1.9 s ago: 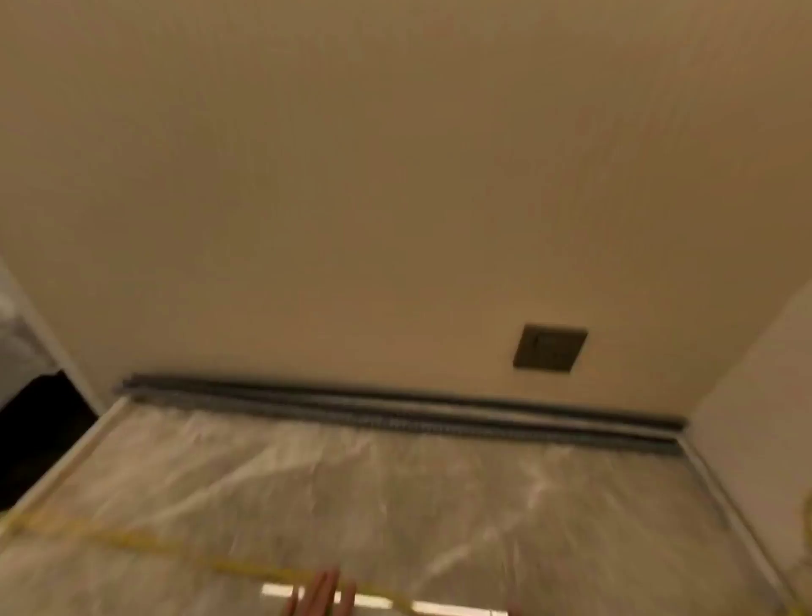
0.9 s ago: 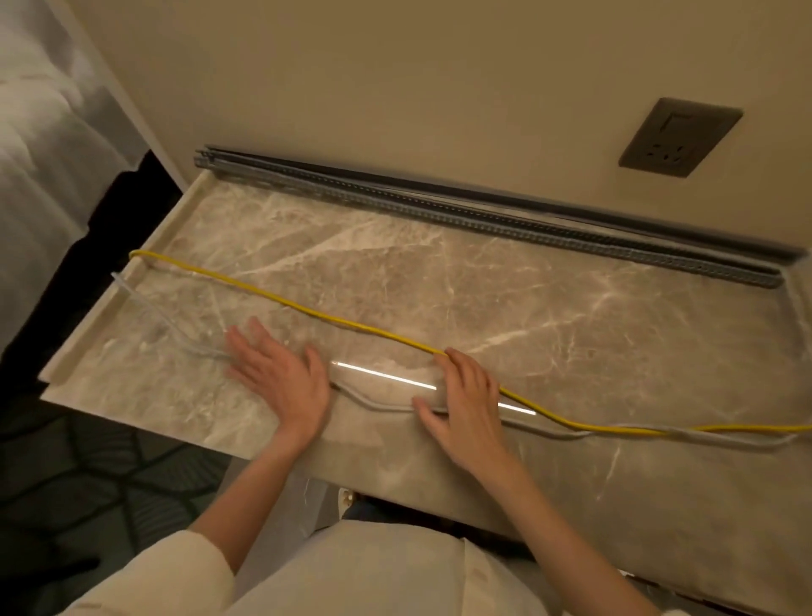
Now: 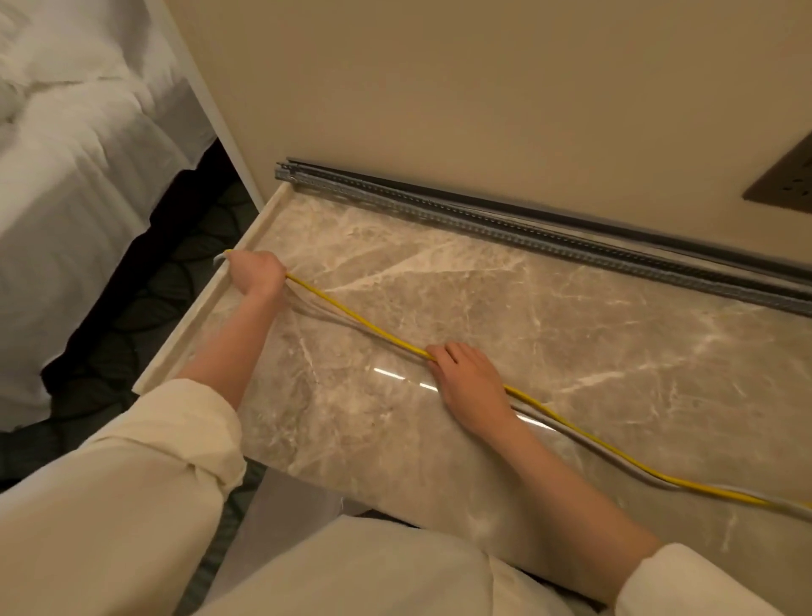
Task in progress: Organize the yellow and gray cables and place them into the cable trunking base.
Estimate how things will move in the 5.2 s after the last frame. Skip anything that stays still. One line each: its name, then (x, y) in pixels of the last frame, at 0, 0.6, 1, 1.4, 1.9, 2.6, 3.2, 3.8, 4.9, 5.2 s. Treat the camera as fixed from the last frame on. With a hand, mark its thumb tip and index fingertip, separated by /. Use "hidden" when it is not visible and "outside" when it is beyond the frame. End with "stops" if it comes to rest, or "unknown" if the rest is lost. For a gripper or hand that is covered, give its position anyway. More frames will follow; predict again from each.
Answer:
yellow and gray cables: (425, 356) (451, 276) (459, 266) (496, 285) (569, 326) (616, 316) (631, 287) (640, 267) (640, 262) (633, 259)
left hand: (255, 260)/(240, 260) (294, 201)/(296, 193) (303, 201)/(306, 189) (400, 256)/(398, 231) (521, 309)/(522, 291) (574, 295)/(574, 292) (573, 277)/(579, 272) (564, 262)/(580, 247) (613, 279)/(597, 262) (612, 281)/(601, 253)
right hand: (433, 369)/(432, 356) (458, 282)/(454, 269) (460, 265)/(459, 251) (516, 305)/(514, 282) (643, 386)/(643, 365) (781, 380)/(789, 384) (811, 344)/outside outside outside outside

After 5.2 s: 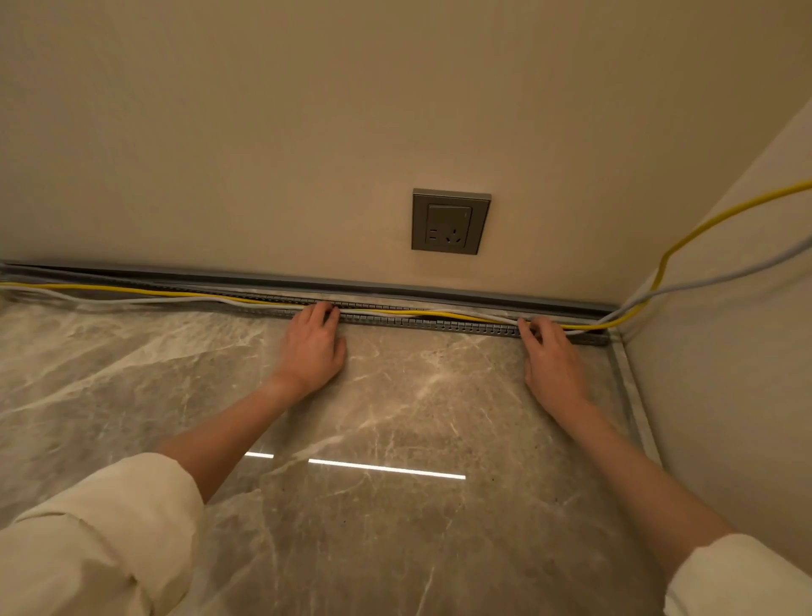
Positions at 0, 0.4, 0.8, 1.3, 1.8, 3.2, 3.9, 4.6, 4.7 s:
yellow and gray cables: (362, 311) (337, 309) (357, 313) (360, 313) (361, 319) (354, 319) (353, 326) (347, 325) (306, 328)
left hand: (341, 336)/(333, 310) (385, 342)/(386, 305) (458, 350)/(459, 317) (479, 340)/(477, 315) (494, 339)/(496, 318) (462, 338)/(467, 322) (471, 341)/(520, 318) (480, 344)/(510, 319) (480, 346)/(496, 317)
right hand: (537, 358)/(527, 323) (541, 353)/(529, 329) (538, 361)/(525, 325) (527, 372)/(531, 327) (580, 358)/(611, 347) (604, 327)/(587, 333) (623, 311)/(614, 322) (593, 357)/(617, 347) (565, 368)/(591, 353)

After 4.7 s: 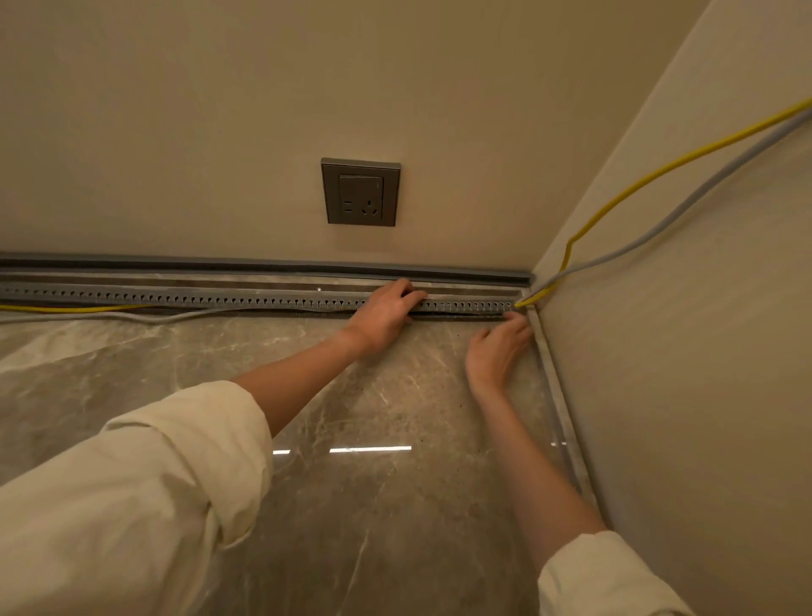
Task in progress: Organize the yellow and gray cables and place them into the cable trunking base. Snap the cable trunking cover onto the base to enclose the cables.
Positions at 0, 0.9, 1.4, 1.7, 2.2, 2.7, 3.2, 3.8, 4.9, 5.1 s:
yellow and gray cables: (222, 311) (150, 325) (77, 317) (83, 304) (96, 296) (115, 305) (84, 300) stops
gray slotted trunking base: (260, 302) (209, 309) (193, 310) (199, 305) (188, 306) (181, 314) (158, 310) (130, 306) (136, 307) (138, 308)
left hand: (407, 317)/(421, 287) (130, 328)/(120, 285) (34, 320)/(31, 283) (10, 307)/(16, 274) outside/(4, 285) (2, 296)/(3, 292) outside outside outside outside
right hand: (485, 331)/(507, 315) (228, 339)/(230, 295) (116, 324)/(128, 289) (128, 303)/(147, 291) (118, 291)/(154, 303) (31, 314)/(35, 281) (53, 325)/(13, 274) (13, 318)/outside (40, 319)/outside (38, 319)/outside

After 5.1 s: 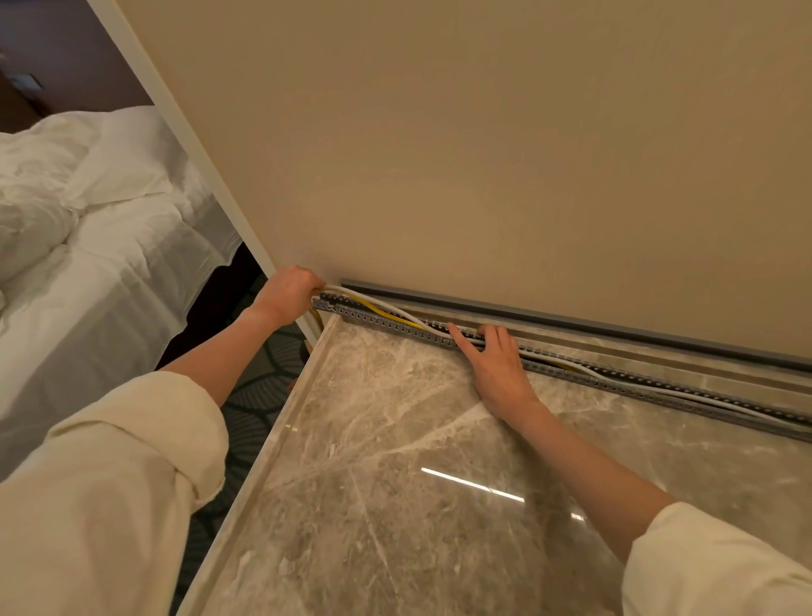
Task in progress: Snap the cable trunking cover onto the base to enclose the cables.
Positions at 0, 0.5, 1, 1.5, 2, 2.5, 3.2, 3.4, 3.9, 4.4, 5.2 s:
yellow and gray cables: (552, 361) (546, 359) (556, 362) (562, 364) (589, 378) (631, 387) (713, 411) stops
gray slotted trunking base: (558, 368) (553, 369) (563, 370) (568, 372) (592, 381) (634, 389) (680, 404) stops
gray trunking cover strip: (577, 325) (577, 325) (577, 325) (577, 325) (577, 325) (577, 325) (577, 325) (584, 310) (563, 312) (552, 324) (537, 341)
left hand: (312, 289)/(319, 293) (333, 291)/(339, 292) (346, 313)/(344, 308) (395, 358)/(404, 323) (400, 363)/(407, 322) (453, 382)/(456, 337) (755, 408)/(765, 372) (794, 399)/(804, 366) (773, 385)/(787, 361) (737, 377)/(755, 368) (786, 425)/(763, 392)
right hand: (490, 368)/(456, 321) (492, 368)/(456, 321) (490, 366)/(455, 329) (502, 371)/(458, 326) (564, 400)/(559, 360) (611, 417)/(589, 369) outside outside outside outside outside

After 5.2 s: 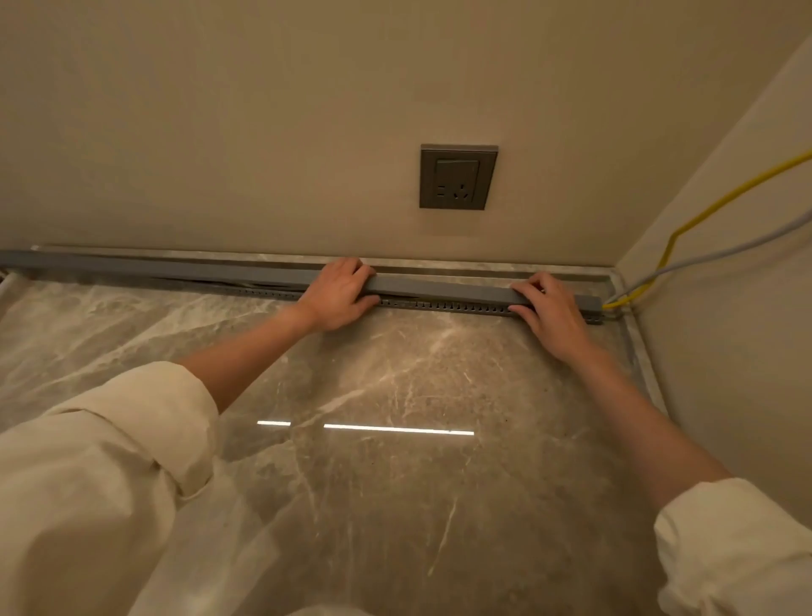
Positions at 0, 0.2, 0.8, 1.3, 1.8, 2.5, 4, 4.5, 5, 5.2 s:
gray slotted trunking base: (311, 297) (311, 297) (342, 299) (355, 280) (371, 269) (374, 266) (373, 282) (376, 285) (373, 281) (370, 278)
gray trunking cover strip: (311, 279) (310, 281) (330, 286) (337, 270) (347, 265) (348, 261) (349, 279) (353, 278) (348, 277) (345, 272)
left hand: (376, 296)/(369, 275) (428, 302)/(426, 281) (509, 311)/(502, 295) (504, 283)/(497, 271) (507, 264)/(505, 247) (521, 255)/(522, 245) (527, 280)/(534, 257) (546, 273)/(524, 268) (545, 265)/(522, 265) (548, 261)/(522, 262)
right hand: (512, 307)/(515, 289) (513, 308)/(514, 289) (598, 333)/(613, 327) (612, 264)/(595, 264) (639, 245)/(602, 233) (650, 242)/(614, 241) (611, 257)/(612, 254) unknown

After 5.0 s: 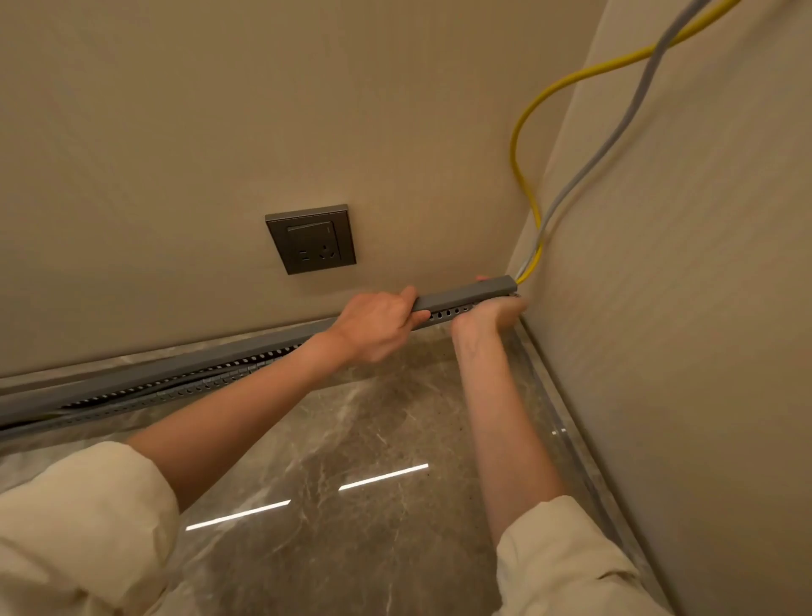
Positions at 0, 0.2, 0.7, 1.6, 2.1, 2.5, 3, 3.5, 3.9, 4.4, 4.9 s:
gray slotted trunking base: (247, 367) (243, 364) (237, 371) (252, 373) (257, 375) (230, 391) (150, 428) (135, 435) (98, 445) (40, 450) outside
gray trunking cover strip: (247, 347) (243, 342) (237, 350) (252, 352) (256, 358) (227, 370) (143, 409) (128, 416) (91, 422) (32, 428) outside
left hand: (426, 307)/(405, 311) (427, 303)/(404, 308) (433, 319)/(409, 318) (403, 329)/(404, 324) (417, 330)/(421, 313) (369, 359)/(354, 337) (226, 412)/(213, 365) (23, 450)/(16, 407) outside outside outside
right hand: (505, 298)/(487, 280) (485, 286)/(480, 285) (483, 279)/(479, 291) (502, 301)/(477, 292) (478, 308)/(484, 314) (462, 322)/(479, 333) (361, 372)/(417, 368) (169, 440)/(211, 389) (13, 470)/(34, 401) outside outside

